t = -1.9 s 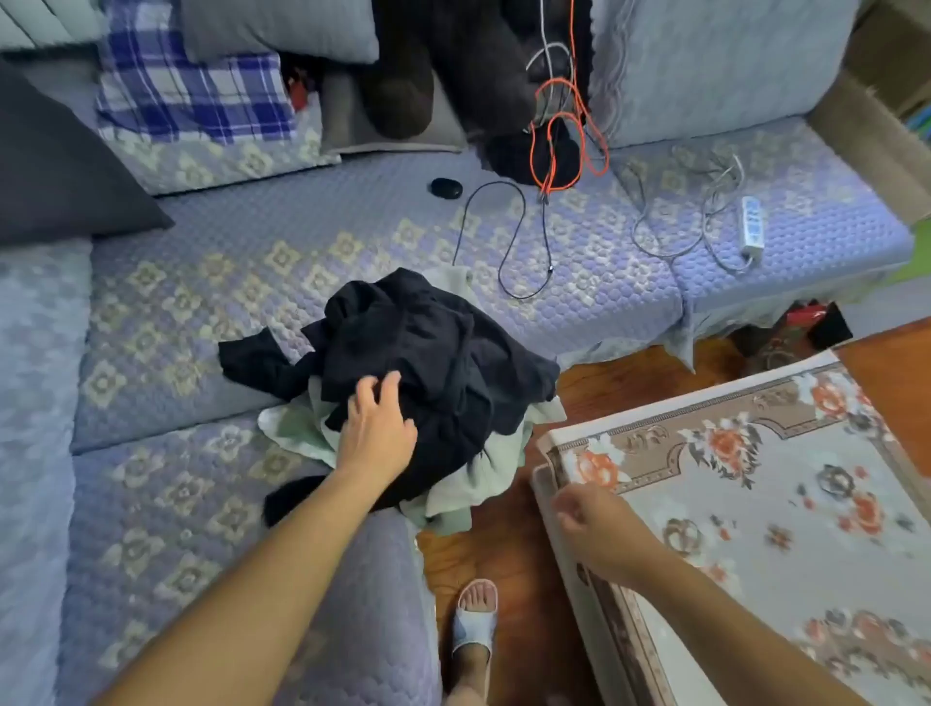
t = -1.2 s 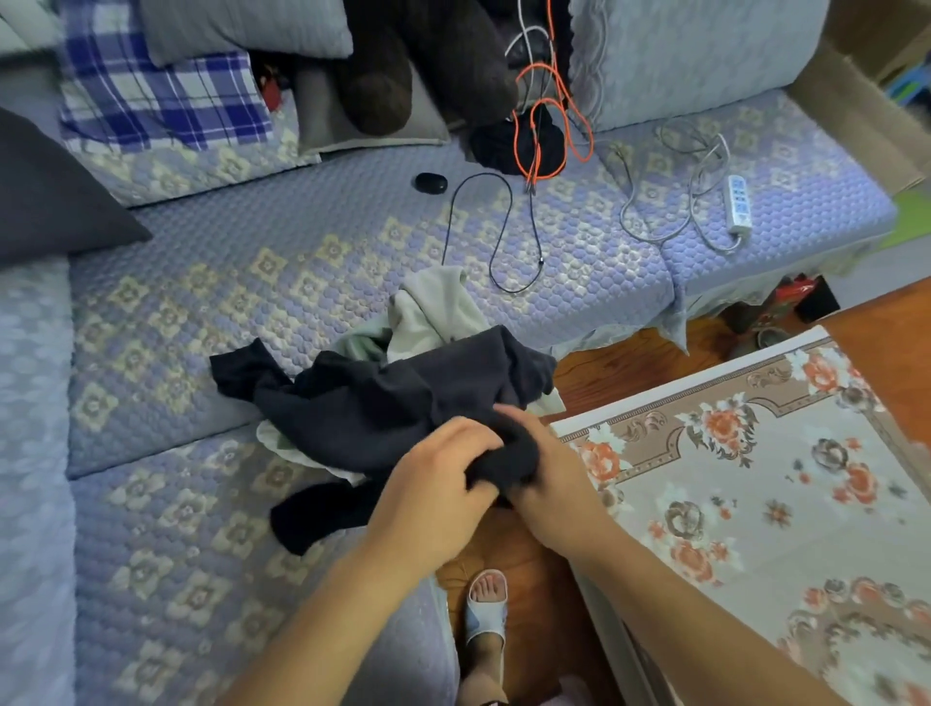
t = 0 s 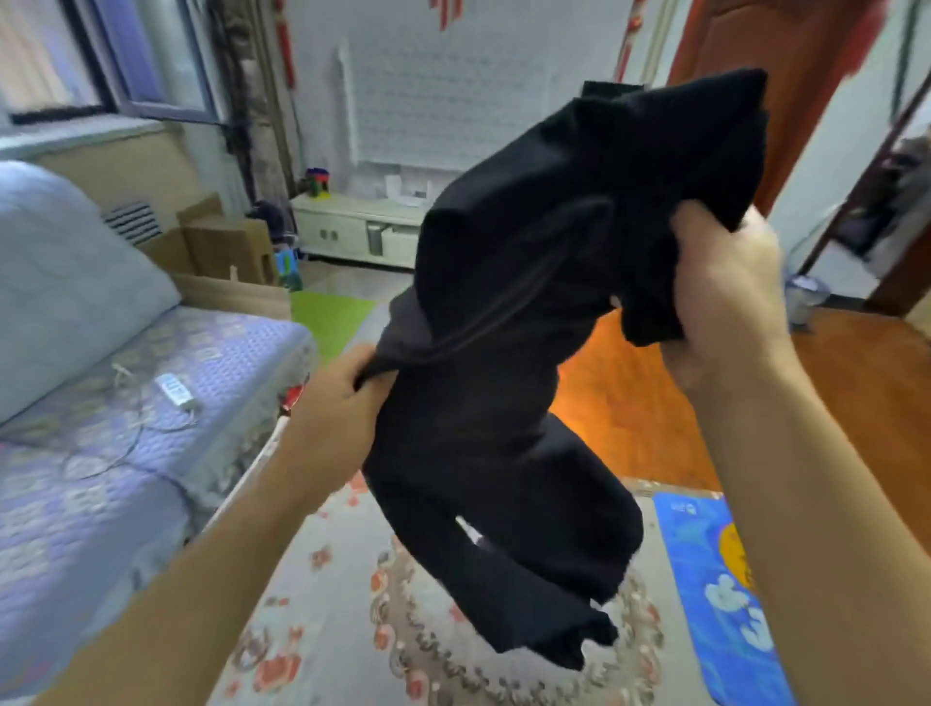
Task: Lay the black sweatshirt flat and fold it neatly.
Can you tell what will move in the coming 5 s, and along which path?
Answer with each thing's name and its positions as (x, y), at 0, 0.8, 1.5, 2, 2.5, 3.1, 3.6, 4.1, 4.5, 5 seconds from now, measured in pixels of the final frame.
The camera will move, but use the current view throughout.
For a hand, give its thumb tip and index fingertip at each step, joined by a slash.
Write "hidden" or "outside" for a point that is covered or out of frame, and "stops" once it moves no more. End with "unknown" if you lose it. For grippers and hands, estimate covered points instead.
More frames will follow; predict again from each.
black hooded sweatshirt: (509, 342) (602, 480) (499, 552) (498, 543) (477, 587) (495, 591) (494, 586) (505, 615) (504, 615) (486, 604)
left hand: (404, 364)/(422, 363) (553, 513)/(542, 492) (446, 444)/(464, 460) (411, 386)/(408, 363) outside/(420, 692) outside/(538, 687) outside/(493, 705) outside/(356, 696) outside/(319, 693) (229, 684)/(242, 653)
right hand: (664, 214)/(652, 196) (638, 369)/(631, 381) (604, 515)/(586, 508) (611, 389)/(615, 366) (590, 705)/(610, 680) (778, 608)/(773, 601) (579, 698)/(606, 678) outside outside/(507, 664) (421, 654)/(413, 623)

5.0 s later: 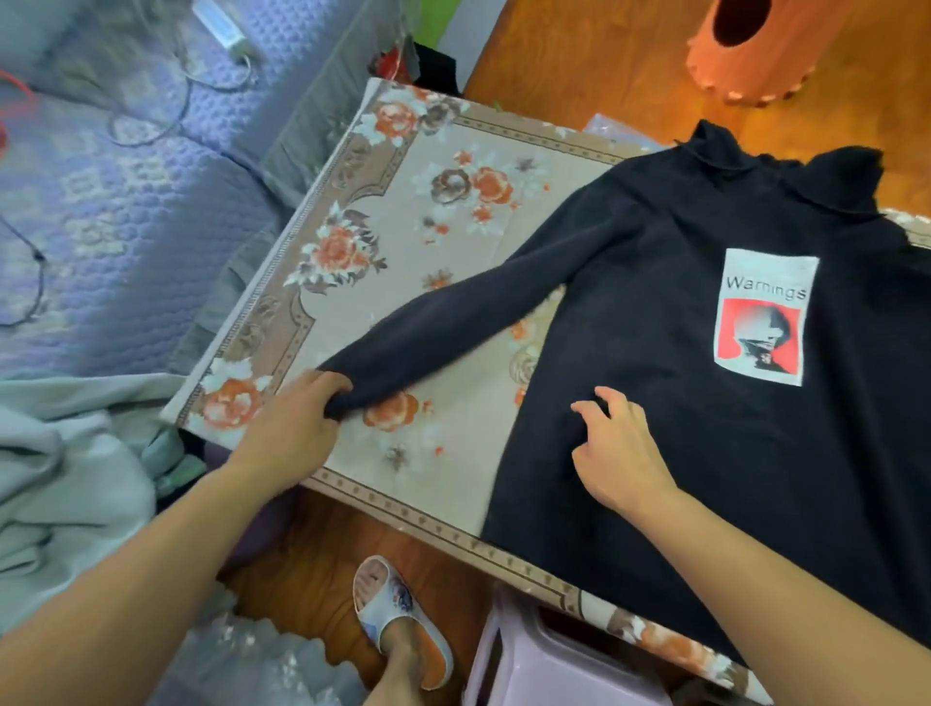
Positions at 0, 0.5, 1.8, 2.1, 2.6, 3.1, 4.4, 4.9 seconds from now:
black hooded sweatshirt: (735, 408) (666, 375) (700, 401) (698, 416) (710, 421) (715, 455) (706, 482) (671, 413)
left hand: (330, 419)/(343, 386) (347, 368)/(327, 374) (575, 353)/(568, 323) (567, 353)/(560, 325) (559, 365)/(558, 354) (526, 462)/(521, 427) (582, 463)/(568, 435) (429, 293)/(420, 278)
right hand: (592, 442)/(579, 398) (572, 249)/(558, 223) (790, 353)/(809, 312) (808, 382)/(833, 345) (755, 431)/(772, 388) (806, 534)/(833, 495) (793, 507)/(813, 459) (649, 323)/(638, 288)

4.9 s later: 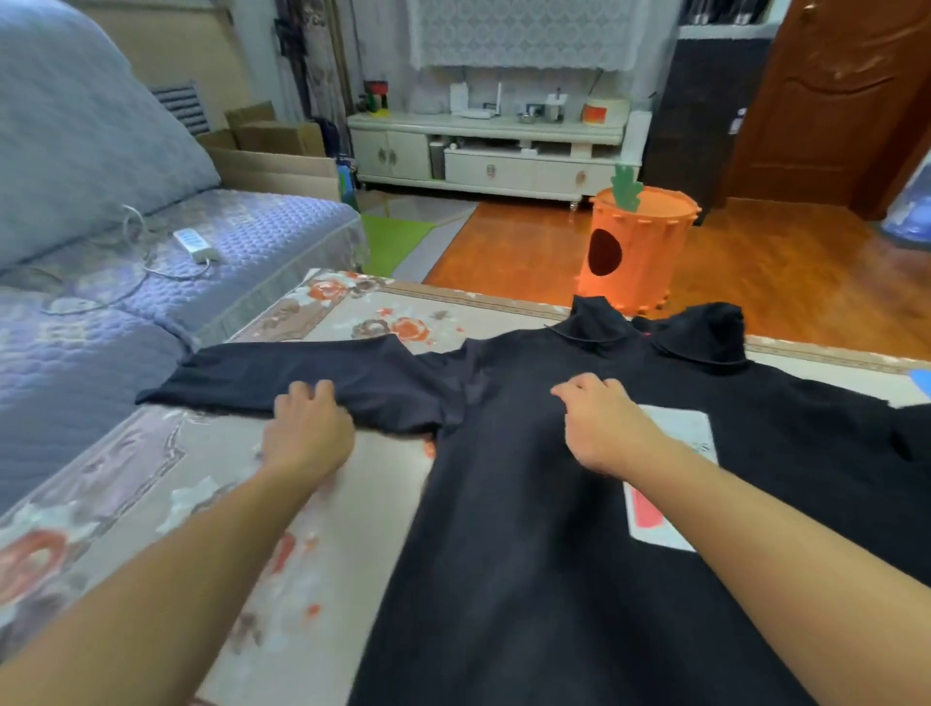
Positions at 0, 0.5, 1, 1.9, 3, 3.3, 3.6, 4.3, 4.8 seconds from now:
black hooded sweatshirt: (626, 531) (551, 445) (544, 464) (615, 494) (622, 501) (627, 490) (643, 480) (654, 489) (702, 514)
left hand: (331, 407)/(325, 396) (216, 373)/(189, 382) (127, 414)/(122, 402) (518, 406)/(509, 375) (517, 405)/(508, 376) (513, 401)/(515, 381) (624, 340)/(595, 350) (625, 387)/(606, 356) (636, 431)/(627, 398)
right hand: (571, 420)/(554, 390) (471, 353)/(478, 348) (492, 350)/(501, 345) (685, 313)/(698, 300) (624, 455)/(620, 437) (706, 297)/(717, 281) (705, 362)/(695, 364) (748, 411)/(750, 380) outside

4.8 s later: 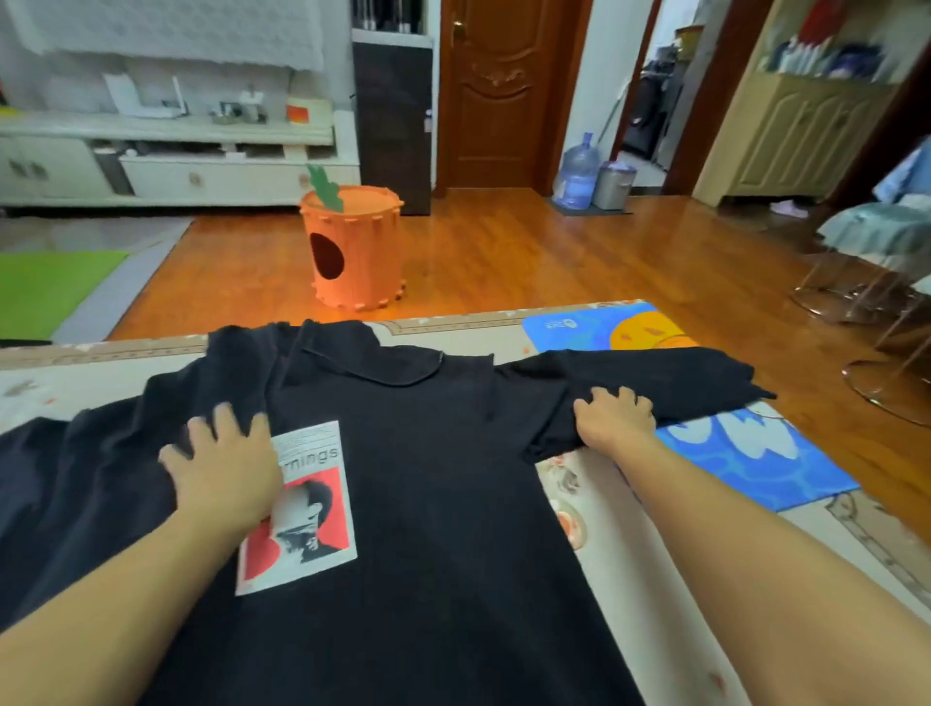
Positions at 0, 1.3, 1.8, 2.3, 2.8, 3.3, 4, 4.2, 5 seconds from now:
black hooded sweatshirt: (342, 517) (370, 537) (278, 529) (277, 533) (271, 528) (271, 494) (312, 452) (297, 439) (310, 495)
left hand: (255, 460)/(253, 424) (405, 433)/(398, 397) (149, 446)/(139, 412) (150, 444)/(140, 407) (148, 443)/(138, 406) (155, 366)/(151, 368) (200, 327)/(202, 344) (189, 315)/(195, 331) (273, 373)/(234, 366)
right hand: (584, 399)/(599, 392) (514, 414)/(513, 390) (304, 356)/(317, 338) (334, 347)/(345, 333) (261, 341)/(273, 338) (310, 314)/(319, 311) (339, 287)/(346, 292) (333, 236)/(330, 245) (323, 362)/(351, 342)

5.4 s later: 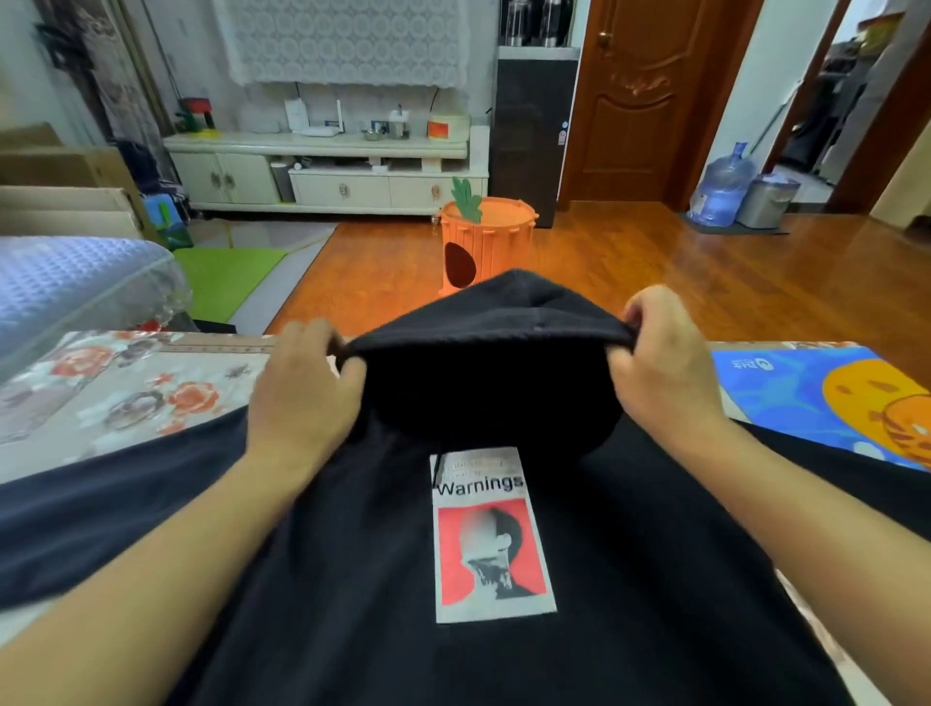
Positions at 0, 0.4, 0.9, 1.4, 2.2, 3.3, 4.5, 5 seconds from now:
black hooded sweatshirt: (487, 546) (498, 596) (505, 560) (494, 671) (491, 618) (488, 605) (474, 626) (439, 577)
left hand: (349, 354)/(339, 350) (373, 533)/(385, 450) (446, 377)/(446, 391) (318, 601)/(335, 588) (330, 502)/(332, 476) (367, 457)/(375, 461) (508, 604)/(503, 531) (175, 435)/(157, 427)
right hand: (626, 338)/(630, 320) (646, 513)/(612, 437) (568, 384)/(568, 382) (685, 599)/(691, 613) (640, 496)/(633, 480) (597, 431)/(603, 451) (491, 457)/(501, 407) (372, 442)/(390, 395)

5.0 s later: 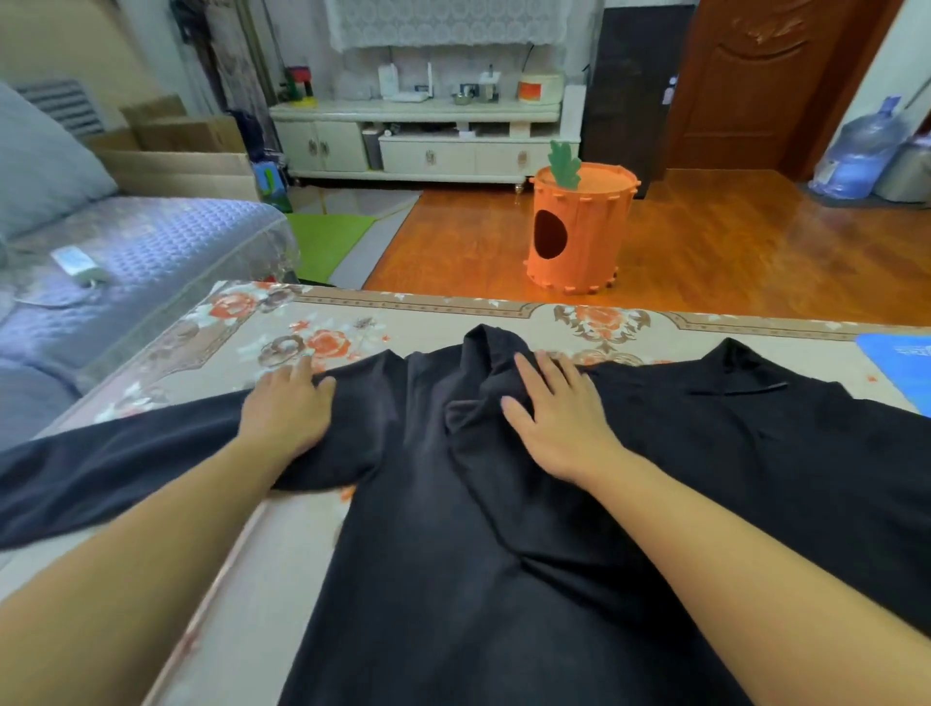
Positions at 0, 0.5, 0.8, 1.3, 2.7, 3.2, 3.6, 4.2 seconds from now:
black hooded sweatshirt: (567, 539) (556, 539) (575, 539) (611, 545) (672, 686) (643, 668) (659, 606) (695, 613)
left hand: (327, 377)/(307, 369) (345, 358)/(340, 329) (446, 377)/(435, 353) (566, 417)/(551, 380) (577, 624)/(578, 581) (727, 661)/(674, 562) (812, 542)/(781, 475) (825, 498)/(796, 495)
right hand: (508, 400)/(522, 357) (509, 418)/(521, 374) (516, 413)/(524, 377) (777, 393)/(773, 378) (668, 603)/(680, 636) (923, 667)/(894, 642) outside outside

